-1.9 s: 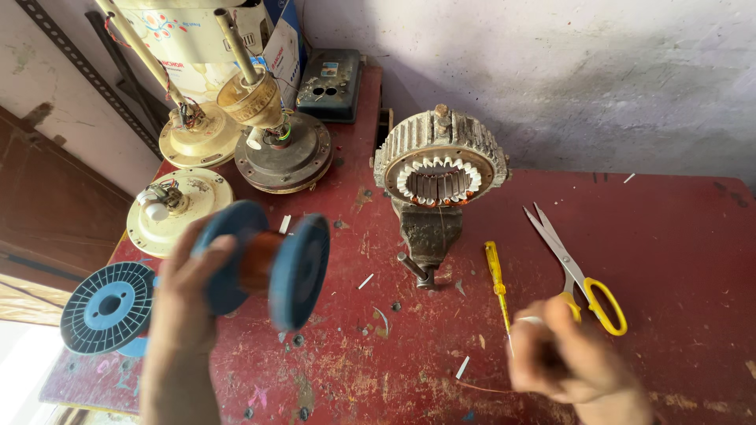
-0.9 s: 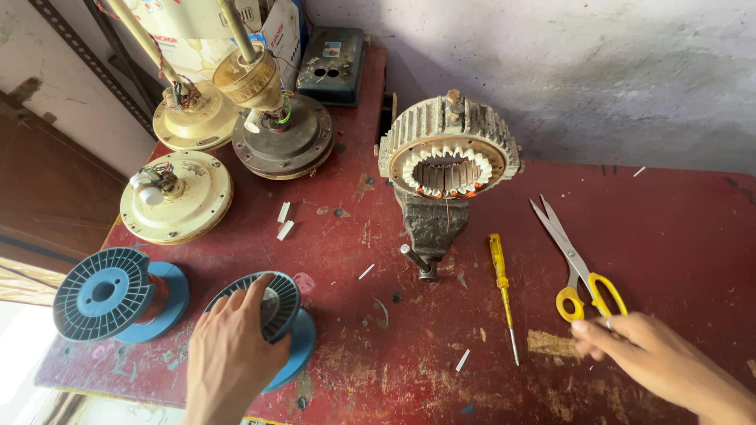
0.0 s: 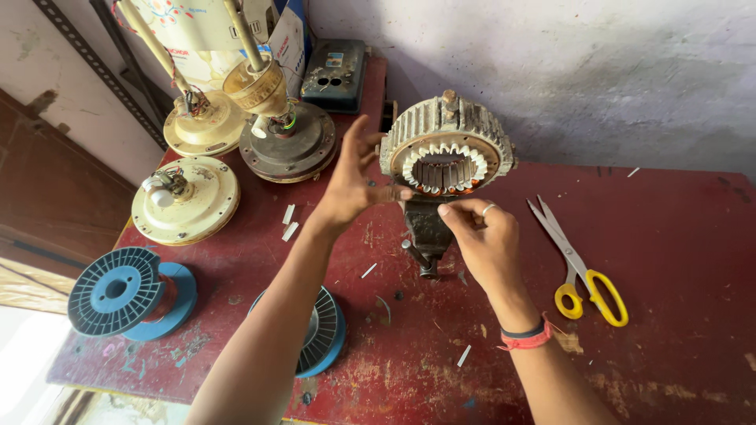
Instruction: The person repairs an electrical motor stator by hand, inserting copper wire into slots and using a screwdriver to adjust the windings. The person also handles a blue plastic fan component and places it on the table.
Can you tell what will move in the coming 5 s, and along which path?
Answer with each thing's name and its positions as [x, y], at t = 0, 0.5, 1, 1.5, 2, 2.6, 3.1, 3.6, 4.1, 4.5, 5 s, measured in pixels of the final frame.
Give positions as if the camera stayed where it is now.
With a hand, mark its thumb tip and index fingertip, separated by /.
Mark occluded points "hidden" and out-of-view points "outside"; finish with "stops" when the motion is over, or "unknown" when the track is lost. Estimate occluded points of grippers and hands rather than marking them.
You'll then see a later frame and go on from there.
thin copper wire strand: [442, 202] [438, 207] [412, 273] [428, 233] [412, 230] [432, 259] [446, 200] [432, 181] [424, 179] stops
left hand: [413, 197]/[366, 114] [430, 205]/[427, 157] [428, 208]/[427, 160] [428, 208]/[419, 154] [375, 188]/[374, 182] [425, 227]/[433, 214] [421, 213]/[424, 205] [393, 192]/[372, 149] [425, 198]/[404, 146] [422, 198]/[417, 151] [417, 197]/[419, 153]
right hand: [444, 211]/[448, 208] [438, 219]/[442, 214] [397, 319]/[398, 319] [437, 247]/[442, 245] [429, 237]/[432, 237] [439, 283]/[440, 284] [456, 215]/[462, 208] [437, 200]/[434, 175] [433, 187]/[428, 162] [431, 177]/[430, 159] [433, 178]/[429, 163]

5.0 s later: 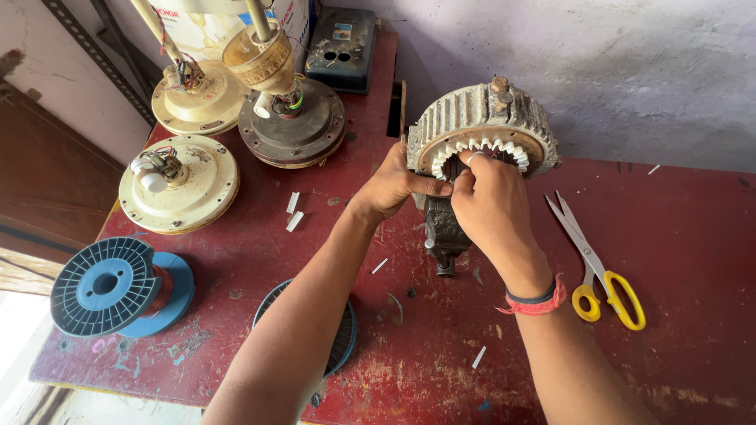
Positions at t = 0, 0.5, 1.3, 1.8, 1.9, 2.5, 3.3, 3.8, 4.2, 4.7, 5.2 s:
thin copper wire strand: [455, 172] [472, 178] [474, 177] [465, 182] [465, 182] [473, 183] [476, 204] [474, 214] [476, 218] [471, 225] [469, 226]
right hand: [468, 172]/[463, 156] [459, 187]/[472, 163] [475, 197]/[487, 159] [460, 199]/[476, 160] [459, 201]/[473, 164] [465, 215]/[477, 180] [480, 219]/[483, 200] [480, 239]/[472, 232] [481, 248]/[474, 242] [476, 260]/[469, 254] [470, 263]/[465, 255]

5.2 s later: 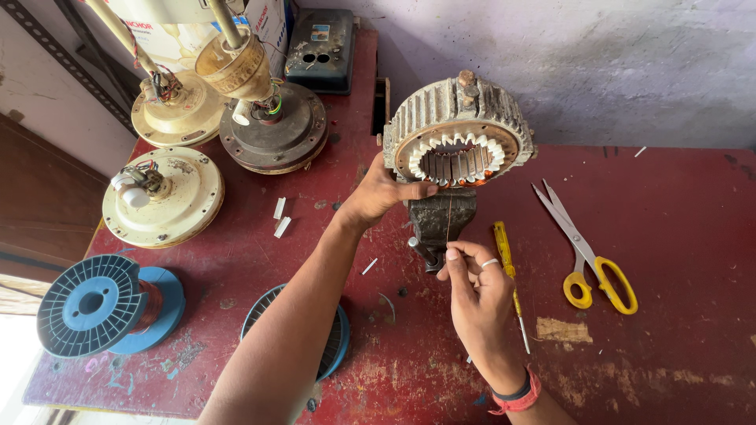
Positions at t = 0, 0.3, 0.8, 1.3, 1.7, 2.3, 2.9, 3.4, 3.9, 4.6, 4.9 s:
thin copper wire strand: [449, 218] [445, 217] [447, 207] [441, 183] [437, 177] [449, 200] [439, 239] [437, 245] [439, 226] [436, 234] [436, 222]
left hand: [433, 190]/[431, 146] [434, 193]/[433, 151] [435, 194]/[433, 148] [435, 194]/[435, 147] [434, 192]/[437, 151] [434, 193]/[434, 146] [434, 192]/[425, 137] [434, 193]/[426, 138] [443, 188]/[428, 134] [441, 194]/[438, 141] [423, 179]/[411, 126]
right hand: [452, 255]/[448, 248] [448, 251]/[445, 243] [437, 228]/[445, 220] [446, 188]/[444, 195] [442, 174]/[444, 190] [444, 220]/[444, 235] [421, 325]/[422, 340] [481, 242]/[481, 236] [447, 191]/[449, 186] [408, 400]/[408, 394] [450, 246]/[450, 246]

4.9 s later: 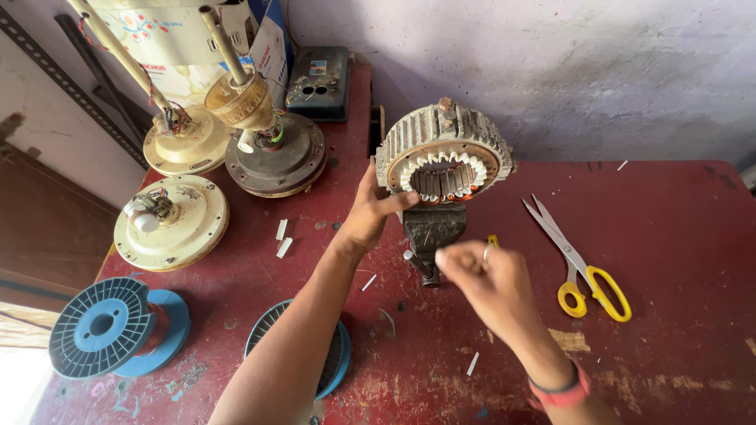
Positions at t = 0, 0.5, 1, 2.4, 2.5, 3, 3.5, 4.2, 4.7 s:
thin copper wire strand: [429, 238] [415, 245] [433, 291] [441, 187] [439, 187] [438, 185] [423, 190] [425, 187] [436, 188]
left hand: [414, 199]/[401, 151] [389, 223]/[401, 212] [418, 247]/[439, 224] [425, 203]/[393, 153] [416, 199]/[398, 156] [366, 176]/[400, 155] [354, 149]/[410, 156] [361, 147]/[409, 151] [361, 146]/[410, 155]
right hand: [443, 260]/[444, 261] [429, 261]/[429, 262] [433, 319]/[435, 315] [428, 212]/[447, 173] [422, 215]/[445, 171] [416, 212]/[441, 166] [410, 212]/[426, 171] [401, 208]/[429, 195] [417, 217]/[440, 176]

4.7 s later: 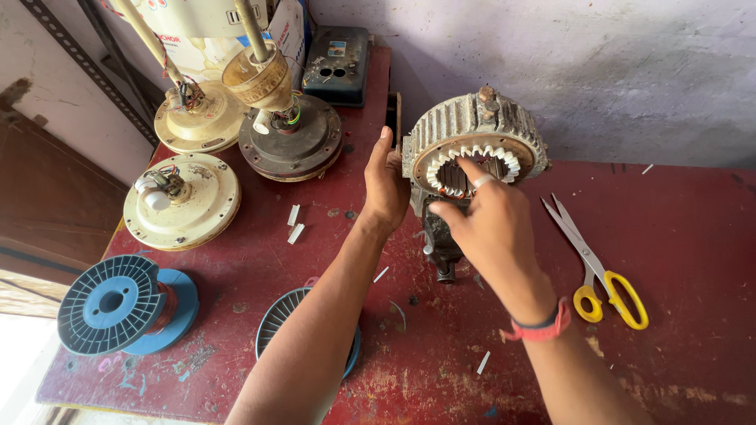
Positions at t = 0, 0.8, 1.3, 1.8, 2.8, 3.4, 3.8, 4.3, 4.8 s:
thin copper wire strand: [458, 181] [468, 210] [473, 211] [466, 228] [467, 229] [461, 205] stops
left hand: [383, 132]/[433, 144] [390, 133]/[428, 134] [395, 134]/[436, 134] [397, 138]/[434, 134] [443, 196]/[434, 146] [450, 200]/[442, 152] [450, 200]/[447, 157] [444, 205]/[441, 158] [452, 197]/[447, 151]
right hand: [438, 209]/[465, 168] [471, 227]/[476, 216] [475, 227]/[479, 216] [469, 251]/[469, 239] [474, 268]/[474, 256] [476, 182]/[512, 161] [455, 194]/[469, 161] [458, 196]/[475, 153] [494, 192]/[479, 163]

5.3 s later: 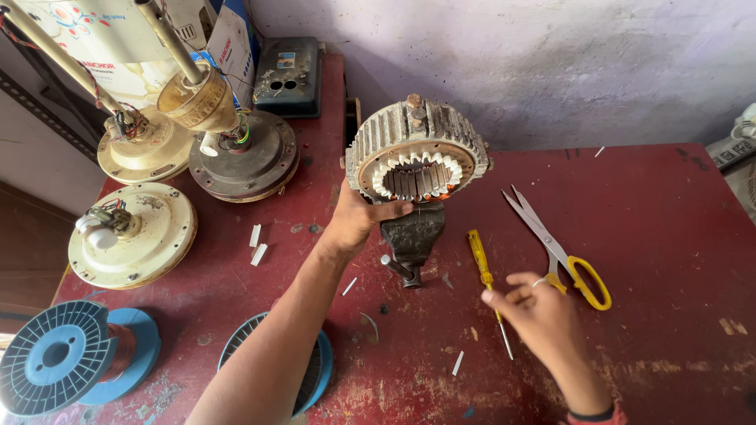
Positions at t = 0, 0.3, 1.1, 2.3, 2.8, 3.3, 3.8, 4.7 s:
yellow-handled screwdriver: [487, 280] [491, 280] [501, 285] [490, 276] [475, 284] [463, 286] [441, 275] [440, 275]
right hand: [490, 296]/[511, 284] [494, 312]/[500, 297] [455, 247]/[463, 240] [445, 240]/[455, 238] [441, 240]/[452, 246] [434, 241]/[445, 244] [421, 229]/[429, 232] [420, 229]/[429, 234]

